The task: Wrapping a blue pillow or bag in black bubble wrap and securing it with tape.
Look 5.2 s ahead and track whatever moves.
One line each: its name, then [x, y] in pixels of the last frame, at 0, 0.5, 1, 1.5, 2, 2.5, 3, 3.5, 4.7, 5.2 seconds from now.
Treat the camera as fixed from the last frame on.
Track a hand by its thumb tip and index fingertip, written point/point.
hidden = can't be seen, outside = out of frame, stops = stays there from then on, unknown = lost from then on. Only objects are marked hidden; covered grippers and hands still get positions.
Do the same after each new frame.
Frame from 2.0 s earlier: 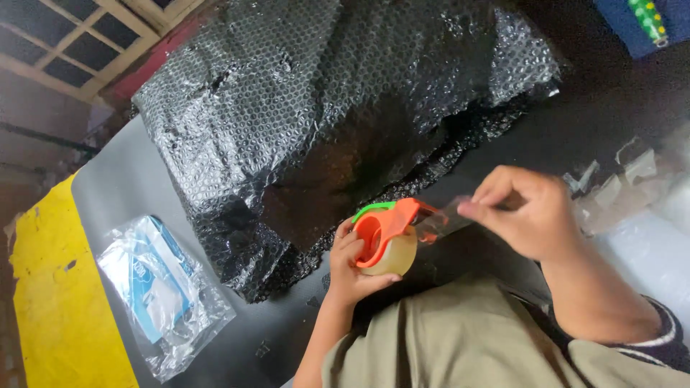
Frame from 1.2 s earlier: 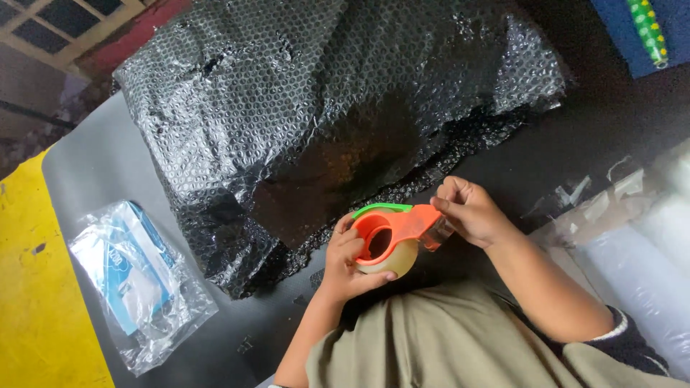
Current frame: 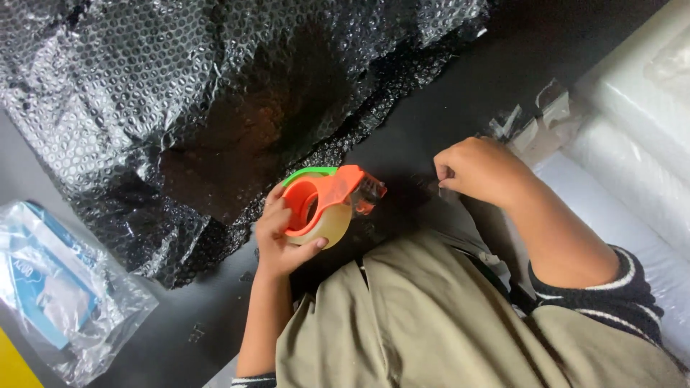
orange and green tape dispenser with tape roll: [323, 205] [314, 195] [319, 195] [322, 198] [321, 197] [328, 206] [330, 205] [331, 199] [326, 209] [322, 205]
strip of clear tape: hidden hidden hidden hidden [358, 198] [373, 221] [377, 218] [388, 218] [362, 161] [398, 178]
left hand: [327, 239]/[306, 227] [320, 225]/[305, 202] [342, 233]/[317, 217] [343, 232]/[323, 228] [338, 235]/[315, 228] [348, 262]/[313, 232] [341, 260]/[313, 231] [343, 257]/[309, 230] [321, 245]/[316, 228] [314, 246]/[310, 227]
right hand: [443, 180]/[451, 182] [373, 168]/[396, 150] [342, 166]/[351, 163] [353, 166]/[366, 174] [363, 199]/[383, 193] [387, 208]/[410, 213] [397, 211]/[436, 201] [422, 213]/[462, 208] [354, 153]/[372, 151] [412, 166]/[411, 162]

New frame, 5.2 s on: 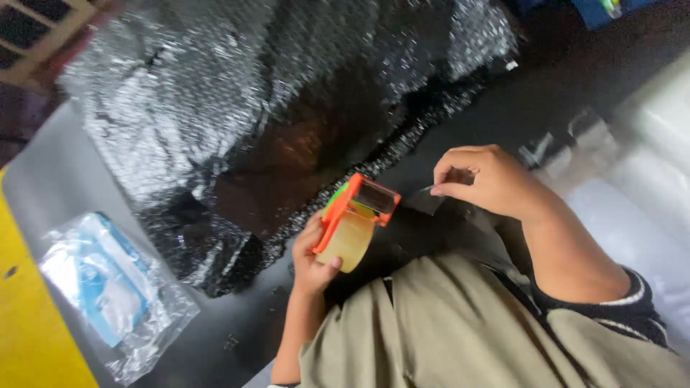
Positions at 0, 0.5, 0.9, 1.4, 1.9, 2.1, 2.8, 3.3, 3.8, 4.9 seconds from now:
strip of clear tape: [424, 200] [444, 234] [441, 239] hidden hidden hidden hidden hidden hidden hidden
strip of clear tape: hidden hidden hidden hidden hidden hidden [368, 215] [382, 228] [382, 211] [391, 244]
left hand: [341, 263]/[337, 244] [342, 261]/[338, 245] [342, 262]/[338, 244] [347, 264]/[341, 247] [361, 265]/[344, 240] [360, 265]/[343, 241] [364, 269]/[340, 242] [360, 277]/[332, 253] [352, 266]/[334, 243] [344, 269]/[328, 251]
right hand: [437, 189]/[436, 185] [442, 228]/[437, 222] [430, 222]/[439, 198] [372, 201]/[382, 189] [380, 197]/[384, 199] [376, 200]/[384, 204] [368, 212]/[391, 217] [391, 213]/[431, 216] [393, 190]/[419, 171] [425, 235]/[441, 233]

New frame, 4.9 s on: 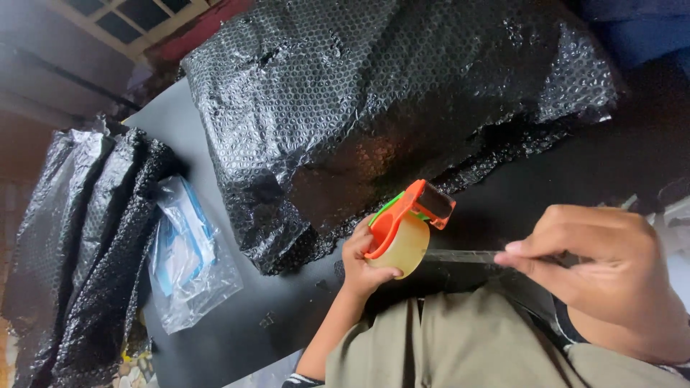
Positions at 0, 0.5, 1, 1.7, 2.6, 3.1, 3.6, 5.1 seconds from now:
orange and green tape dispenser with tape roll: [403, 231] [403, 245] [402, 245] [405, 240] [414, 239] [411, 240] [410, 243] [214, 282]
strip of clear tape: [460, 257] [472, 208] [465, 202] [462, 199] [453, 209] [449, 209] [449, 207] [460, 291]
left hand: [398, 274]/[381, 256] [393, 282]/[374, 266] [392, 279]/[375, 267] [385, 274]/[375, 266] [391, 272]/[387, 265] [393, 273]/[388, 264] [393, 274]/[390, 265] [347, 276]/[302, 261]
right hand: [498, 256]/[516, 257] [482, 176]/[502, 179] [467, 172]/[479, 175] [466, 177]/[472, 175] [444, 191]/[455, 188] [443, 204]/[453, 199] [447, 198]/[456, 195] [460, 280]/[459, 284]

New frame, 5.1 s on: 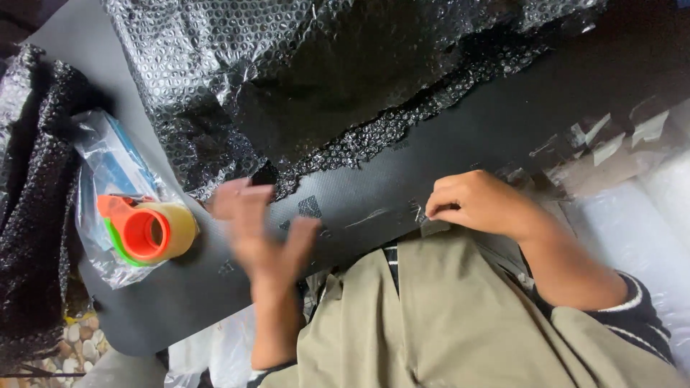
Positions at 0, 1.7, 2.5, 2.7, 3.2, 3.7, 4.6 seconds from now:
black bubble wrap around a parcel: [318, 59] [318, 59] [337, 21] [339, 15] [343, 5] outside outside
strip of clear tape: [432, 223] [437, 215] stops
left hand: [313, 214]/[260, 197] [99, 297]/[95, 313] [378, 157]/[356, 86] [379, 159]/[355, 83] [343, 108]/[338, 72] [325, 35]/[318, 33] [313, 39]/[313, 36]
right hand: [432, 213]/[431, 217] [435, 206]/[431, 181] [391, 154]/[371, 91] [400, 140]/[396, 117] [371, 25]/[373, 34] [363, 16]/outside [660, 139]/[642, 149]

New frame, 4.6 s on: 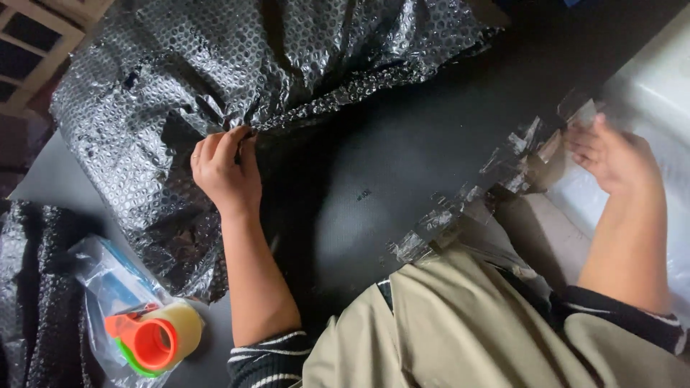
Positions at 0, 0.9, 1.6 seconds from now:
strip of clear tape: [582, 116] [283, 131] [263, 104]
right hand: [596, 116]/[586, 126] [291, 111]/[300, 123] [275, 116]/[266, 109]

